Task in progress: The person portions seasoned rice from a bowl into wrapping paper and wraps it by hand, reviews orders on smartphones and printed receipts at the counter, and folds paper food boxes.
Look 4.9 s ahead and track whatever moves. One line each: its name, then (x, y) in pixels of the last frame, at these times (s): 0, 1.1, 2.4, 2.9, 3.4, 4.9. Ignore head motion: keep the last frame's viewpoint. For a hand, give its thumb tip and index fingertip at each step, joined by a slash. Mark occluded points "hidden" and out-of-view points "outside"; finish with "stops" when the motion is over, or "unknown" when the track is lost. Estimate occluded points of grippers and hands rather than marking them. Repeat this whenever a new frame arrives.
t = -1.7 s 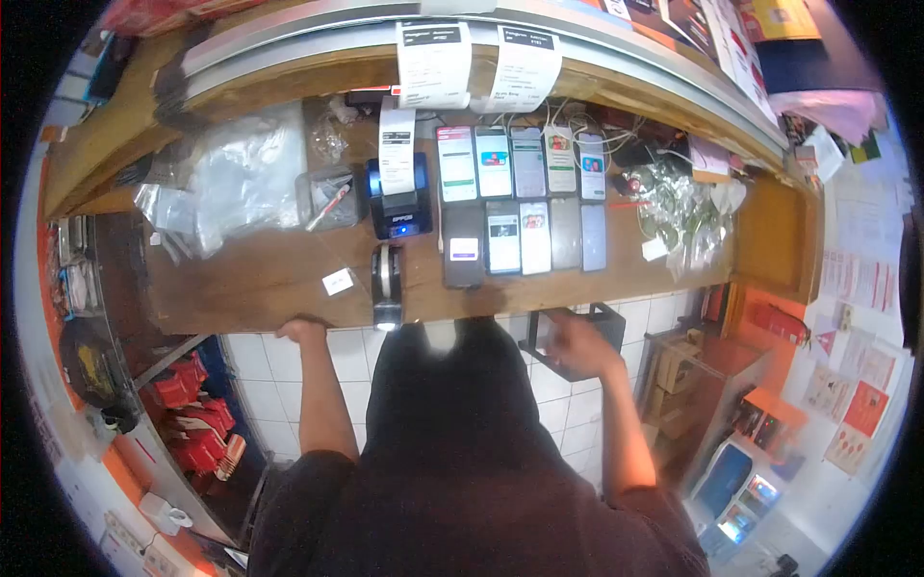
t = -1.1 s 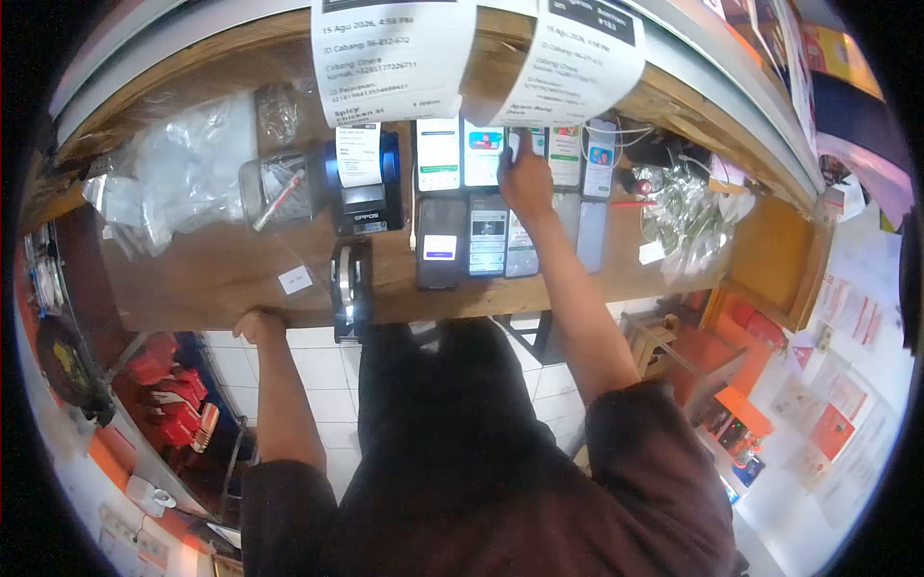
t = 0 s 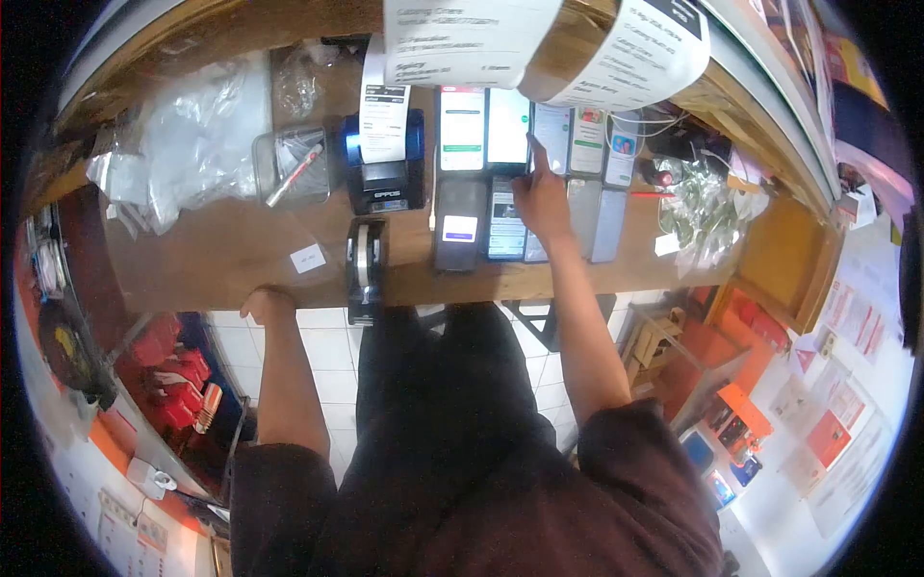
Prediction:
left hand: (281, 289)/(264, 291) (245, 309)/(266, 297) (266, 287)/(259, 314) (255, 303)/(265, 309) (242, 315)/(268, 302) (242, 320)/(267, 300)
right hand: (525, 179)/(535, 136) (495, 223)/(505, 177) (484, 193)/(495, 147) (415, 202)/(419, 171) (397, 198)/(411, 157) (371, 219)/(352, 188)

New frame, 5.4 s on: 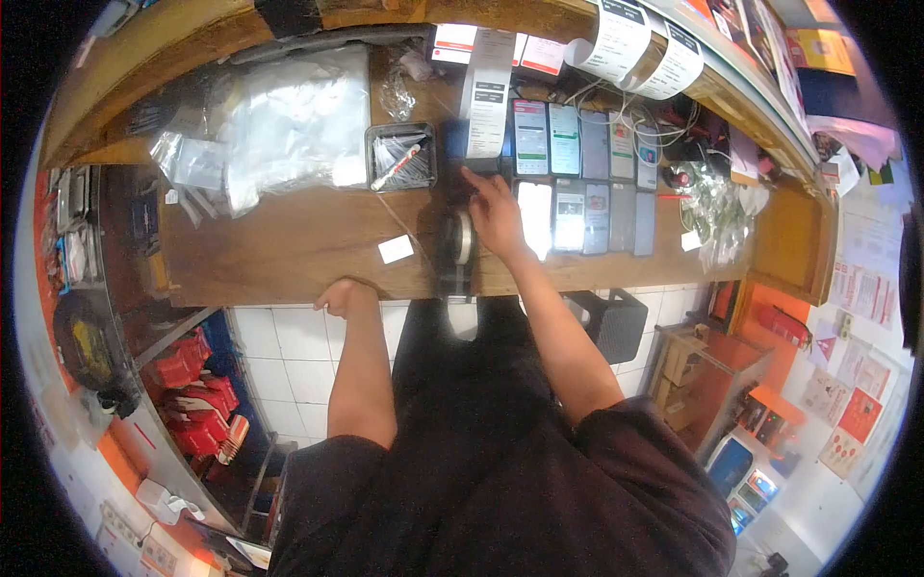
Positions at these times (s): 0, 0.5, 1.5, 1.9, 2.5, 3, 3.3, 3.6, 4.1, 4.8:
long white printed receipt: (492, 65) (492, 65) (492, 65) (492, 65) (492, 65) (492, 65) (492, 65) (492, 65) (490, 71) (495, 117)
black plastic stool: (609, 325) (600, 335) (517, 449) (495, 474) (478, 472) hidden hidden hidden hidden hidden
left hand: (317, 309)/(341, 295) (313, 312)/(337, 300) (451, 422)/(454, 421) (465, 442)/(469, 434) (463, 455)/(468, 446) (397, 445)/(403, 439) (396, 433)/(402, 429) (407, 420)/(412, 417) (404, 416)/(410, 414) (400, 408)/(401, 405)
right hand: (478, 197)/(469, 169) (525, 339)/(537, 337) (436, 364)/(440, 357) (381, 458)/(383, 449) (378, 441)/(381, 432) (461, 382)/(460, 379) (499, 223)/(500, 208) (500, 175)/(512, 151) (506, 167)/(512, 151) (477, 252)/(468, 227)

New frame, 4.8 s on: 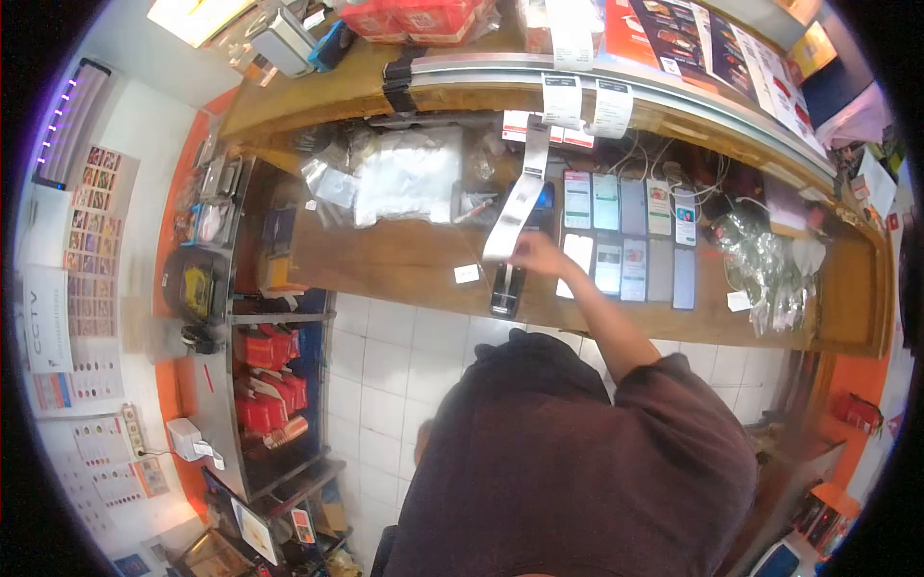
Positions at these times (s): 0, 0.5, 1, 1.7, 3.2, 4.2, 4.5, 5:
long white printed receipt: (531, 173) (462, 276) (425, 301) (435, 355) (460, 146) (470, 137) (467, 99) (470, 95)
long white printed receipt: hidden hidden hidden hidden (428, 313) (429, 300) (422, 309) (354, 398)
left hand: (440, 409)/(442, 412) (422, 390)/(425, 381) (427, 357)/(414, 318) (423, 357)/(424, 349) (431, 202)/(452, 211) (452, 205)/(467, 210) (409, 255)/(398, 214) (358, 322)/(342, 299)
right hand: (509, 261)/(505, 244) (472, 270)/(445, 265) (406, 256)/(406, 245) (439, 352)/(435, 337) (461, 74)/(456, 71) (463, 92)/(451, 76) (468, 91)/(456, 73) (354, 321)/(351, 302)

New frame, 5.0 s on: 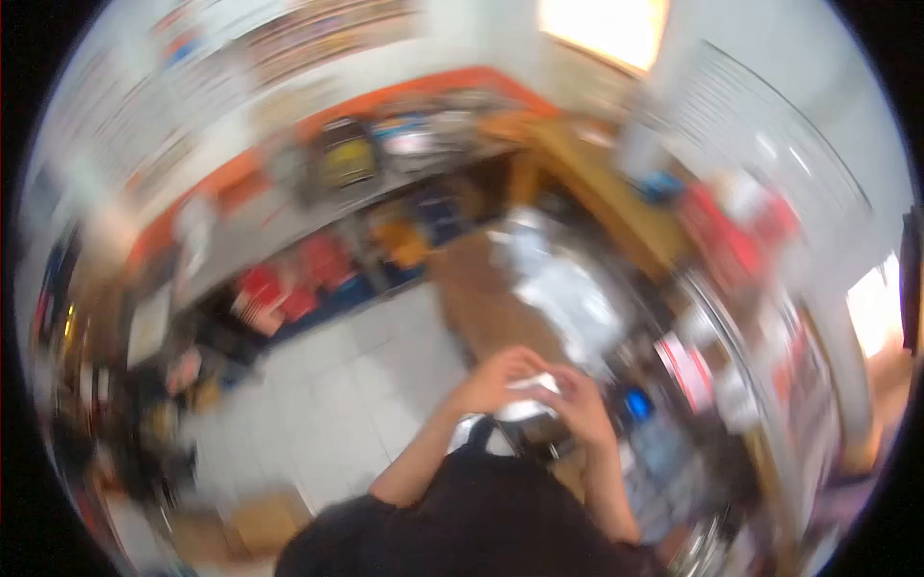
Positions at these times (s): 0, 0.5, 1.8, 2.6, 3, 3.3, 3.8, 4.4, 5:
long white printed receipt: (469, 430) hidden (404, 410) (491, 367) (496, 381) (477, 387) (552, 382) (648, 377) (692, 364)
small white order slip: hidden (482, 415) (478, 408) (567, 367) (573, 363) (577, 361) (583, 357) hidden hidden
left hand: (543, 393)/(544, 367) (452, 433)/(453, 418) (403, 399)/(405, 397) (434, 388)/(440, 367) (470, 377)/(471, 371) (478, 380)/(475, 383) (478, 345)/(480, 326) (604, 348)/(598, 349) (598, 396)/(596, 380)
right hand: (541, 390)/(543, 372) (517, 386)/(520, 379) (473, 401)/(478, 387) (553, 332)/(553, 329) (523, 366)/(527, 342) (487, 383)/(486, 380) (563, 388)/(564, 388) (703, 388)/(704, 385) (725, 346)/(727, 348)

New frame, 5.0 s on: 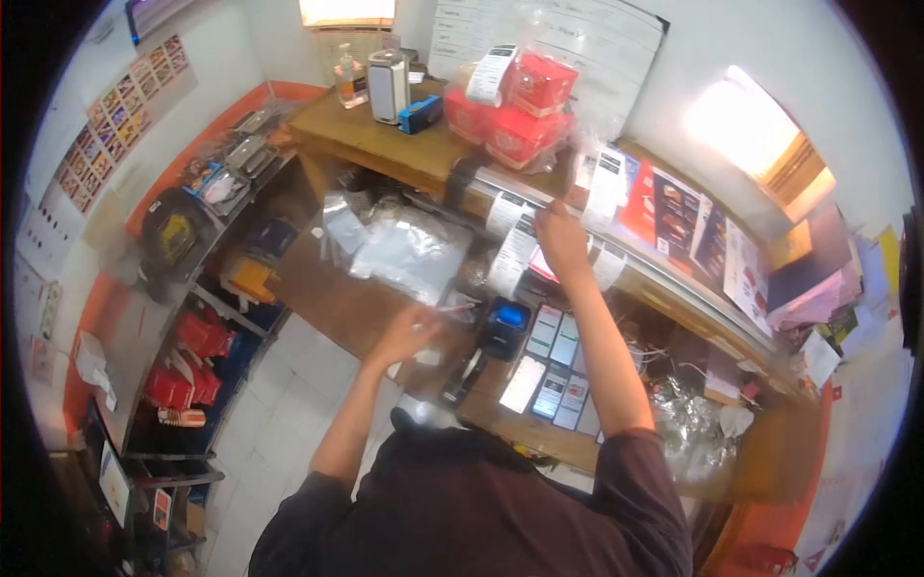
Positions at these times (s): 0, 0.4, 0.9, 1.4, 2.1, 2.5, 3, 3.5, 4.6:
small white order slip: hidden hidden (244, 437) outside hidden hidden hidden hidden hidden
small white order slip: hidden hidden (246, 496) outside hidden hidden hidden hidden hidden
left hand: (435, 329)/(429, 316) (304, 392)/(286, 378) (236, 496)/(233, 493) outside unknown
right hand: (540, 222)/(545, 224) (563, 218)/(564, 198) (232, 436)/(209, 436) outside unknown

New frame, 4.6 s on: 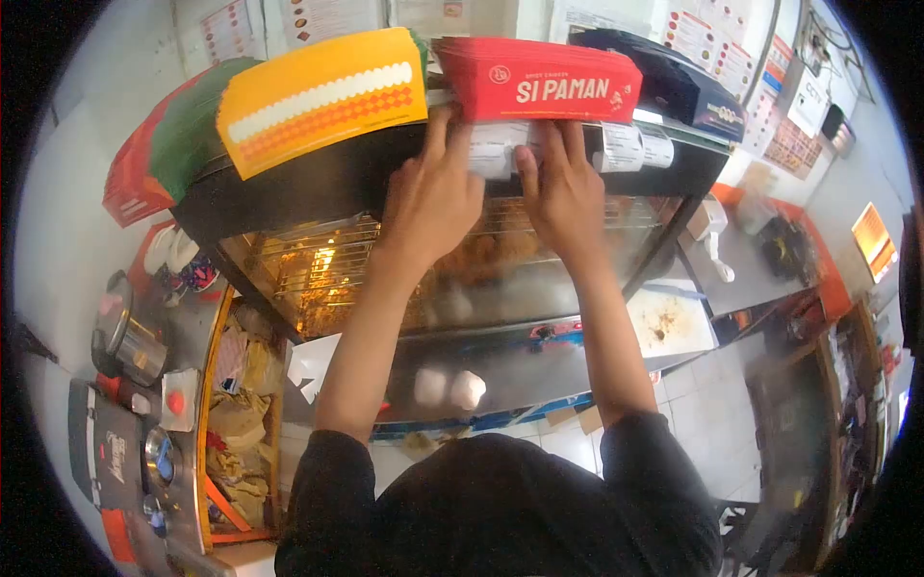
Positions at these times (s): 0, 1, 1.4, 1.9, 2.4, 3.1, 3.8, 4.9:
small white order slip: (523, 149) (546, 149) stops
red paper food box: hidden (543, 60) (542, 51) outside (798, 305) (693, 343) (662, 328) (662, 328)
red paper food box: hidden hidden hidden outside (791, 317) (669, 410) (695, 368) (622, 361)
left hand: (467, 172)/(466, 122) (581, 44)/(558, 51) (564, 40)/(582, 34) outside (788, 420)/(788, 410) (669, 431)/(661, 416) (692, 380)/(687, 362) (613, 366)/(616, 349)
right hand: (525, 149)/(546, 117) (601, 172)/(608, 137) (661, 241)/(647, 232) (667, 277)/(657, 273) (778, 434)/(785, 410) (722, 359)/(719, 356) (700, 353)/(696, 335) (644, 344)/(629, 341)

